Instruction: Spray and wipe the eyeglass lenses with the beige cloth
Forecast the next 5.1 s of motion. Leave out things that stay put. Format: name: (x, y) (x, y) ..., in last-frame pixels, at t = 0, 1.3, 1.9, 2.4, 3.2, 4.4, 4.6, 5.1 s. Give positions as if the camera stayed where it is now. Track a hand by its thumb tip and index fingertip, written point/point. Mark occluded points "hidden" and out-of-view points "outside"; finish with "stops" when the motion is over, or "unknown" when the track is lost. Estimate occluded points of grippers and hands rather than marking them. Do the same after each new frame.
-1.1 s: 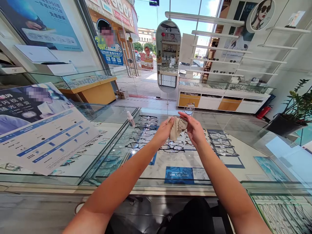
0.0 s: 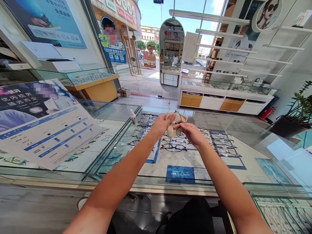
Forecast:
left hand: (176, 115)/(176, 119) (181, 124)/(178, 120) (176, 115)/(177, 120) (182, 120)/(178, 128) (182, 118)/(178, 123) (184, 125)/(178, 109) (184, 127)/(180, 111) (182, 126)/(179, 113)
right hand: (179, 124)/(175, 128) (182, 123)/(179, 130) (182, 124)/(178, 129) (183, 123)/(179, 128) (178, 126)/(175, 133) (186, 122)/(183, 131) (188, 121)/(185, 131) (189, 120)/(185, 131)

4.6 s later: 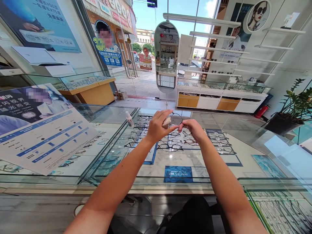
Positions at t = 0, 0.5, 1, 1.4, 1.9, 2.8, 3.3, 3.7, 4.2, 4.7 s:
beige cleaning cloth: (167, 122) (167, 123) (167, 124) (155, 118) (151, 97) (147, 84) stops
grey round-frame eyeglasses: (173, 120) (173, 120) (174, 122) (172, 113) (176, 91) (179, 75) stops
left hand: (179, 127)/(174, 111) (177, 126)/(174, 113) (179, 129)/(174, 115) (169, 117)/(157, 107) (173, 99)/(155, 85) (172, 85)/(158, 67) (172, 87)/(161, 67) (171, 86)/(159, 70) (170, 89)/(158, 73) (169, 87)/(158, 74)
right hand: (182, 121)/(180, 131) (183, 120)/(179, 130) (182, 121)/(181, 129) (178, 123)/(185, 115) (186, 104)/(196, 92) (194, 89)/(203, 73) (194, 89)/(203, 76) (195, 90)/(201, 73) (192, 92)/(198, 73) (193, 90)/(198, 73)

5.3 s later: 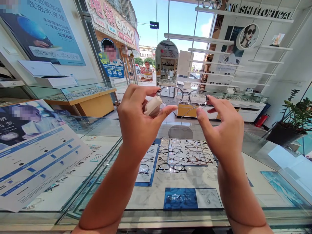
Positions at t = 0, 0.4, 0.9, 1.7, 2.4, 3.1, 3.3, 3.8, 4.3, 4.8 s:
right hand: (199, 110)/(202, 97) (198, 110)/(202, 98) (199, 111)/(203, 98) (202, 110)/(210, 94) (203, 108)/(208, 93) (201, 109)/(206, 96) (199, 110)/(204, 96) (201, 108)/(213, 91) (199, 109)/(213, 93) (197, 112)/(207, 93)

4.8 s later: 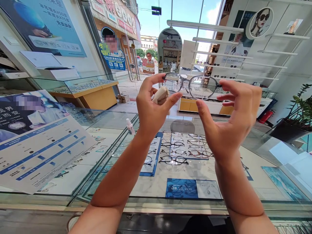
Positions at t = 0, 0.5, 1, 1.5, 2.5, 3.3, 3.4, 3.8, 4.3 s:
beige cleaning cloth: (160, 96) (157, 98) (159, 100) (160, 99) (158, 98) (178, 124) (179, 124) (177, 106) (155, 104)
grey round-frame eyeglasses: (188, 85) (188, 84) (190, 86) (191, 85) (191, 85) (202, 86) (203, 85) (225, 82) (200, 165)
left hand: (183, 98)/(166, 77) (182, 95)/(158, 73) (186, 100)/(159, 74) (187, 100)/(163, 74) (186, 95)/(164, 71) (189, 92)/(194, 99) (192, 95)/(197, 102) (196, 105)/(185, 101) (171, 106)/(163, 105)
right hand: (202, 104)/(215, 82) (218, 96)/(217, 82) (227, 91)/(220, 86) (226, 88)/(218, 88) (223, 87)/(216, 93) (199, 104)/(198, 100) (201, 106)/(198, 102) (216, 101)/(219, 101) (207, 167)/(207, 167)

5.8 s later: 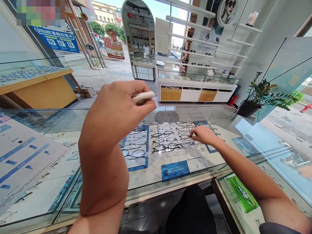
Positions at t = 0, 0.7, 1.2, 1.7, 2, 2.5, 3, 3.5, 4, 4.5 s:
beige cleaning cloth: (143, 98) (155, 101) (160, 110) (159, 119) (158, 118) (156, 118) (157, 118) (159, 118) (160, 119) (151, 115)
reddish-brown round-frame eyeglasses: (187, 136) (173, 113) (179, 111) (172, 116) (171, 116) (168, 117) (170, 117) (172, 118) (175, 118) (173, 121)
left hand: (151, 104)/(146, 108) (164, 106)/(160, 111) (171, 111)/(165, 115) (170, 118)/(166, 117) (168, 117)/(167, 116) (166, 117)/(163, 116) (167, 117)/(165, 117) (169, 118)/(166, 118) (168, 117)/(167, 117) (153, 112)/(154, 110)
right hand: (193, 137)/(192, 137) (173, 114)/(172, 114) (179, 114)/(174, 112) (175, 120)/(168, 119) (174, 121)/(168, 120) (177, 112)/(187, 123) (187, 128)/(189, 131) (172, 119)/(171, 120) (174, 120)/(173, 120) (173, 121)/(173, 122)

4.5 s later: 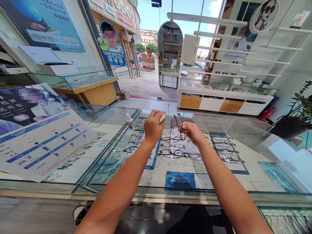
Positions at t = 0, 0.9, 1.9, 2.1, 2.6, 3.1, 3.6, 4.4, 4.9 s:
beige cleaning cloth: (162, 118) (173, 127) (144, 122) (142, 122) (140, 121) (149, 113) (162, 121) (161, 124) (162, 124)
reddish-brown round-frame eyeglasses: (180, 126) (194, 116) (199, 115) (199, 115) (198, 115) (193, 118) (190, 119) (190, 119) (179, 123)
small white spray bottle: (130, 122) (130, 122) (130, 122) (130, 122) (124, 116) (152, 111) (167, 120) (159, 109) (161, 116)
left hand: (164, 116)/(166, 114) (178, 125)/(177, 126) (134, 109)/(127, 114) (131, 110)/(127, 114) (130, 111)/(126, 114) (152, 105)/(152, 106) (160, 105)/(159, 112) (161, 108)/(166, 107) (159, 107)/(166, 122)
right hand: (182, 127)/(182, 127) (196, 116)/(195, 116) (202, 114)/(201, 115) (201, 114)/(200, 116) (200, 115)/(199, 116) (195, 117)/(194, 118) (191, 120)/(189, 121) (191, 119)/(190, 120) (181, 123)/(180, 125)

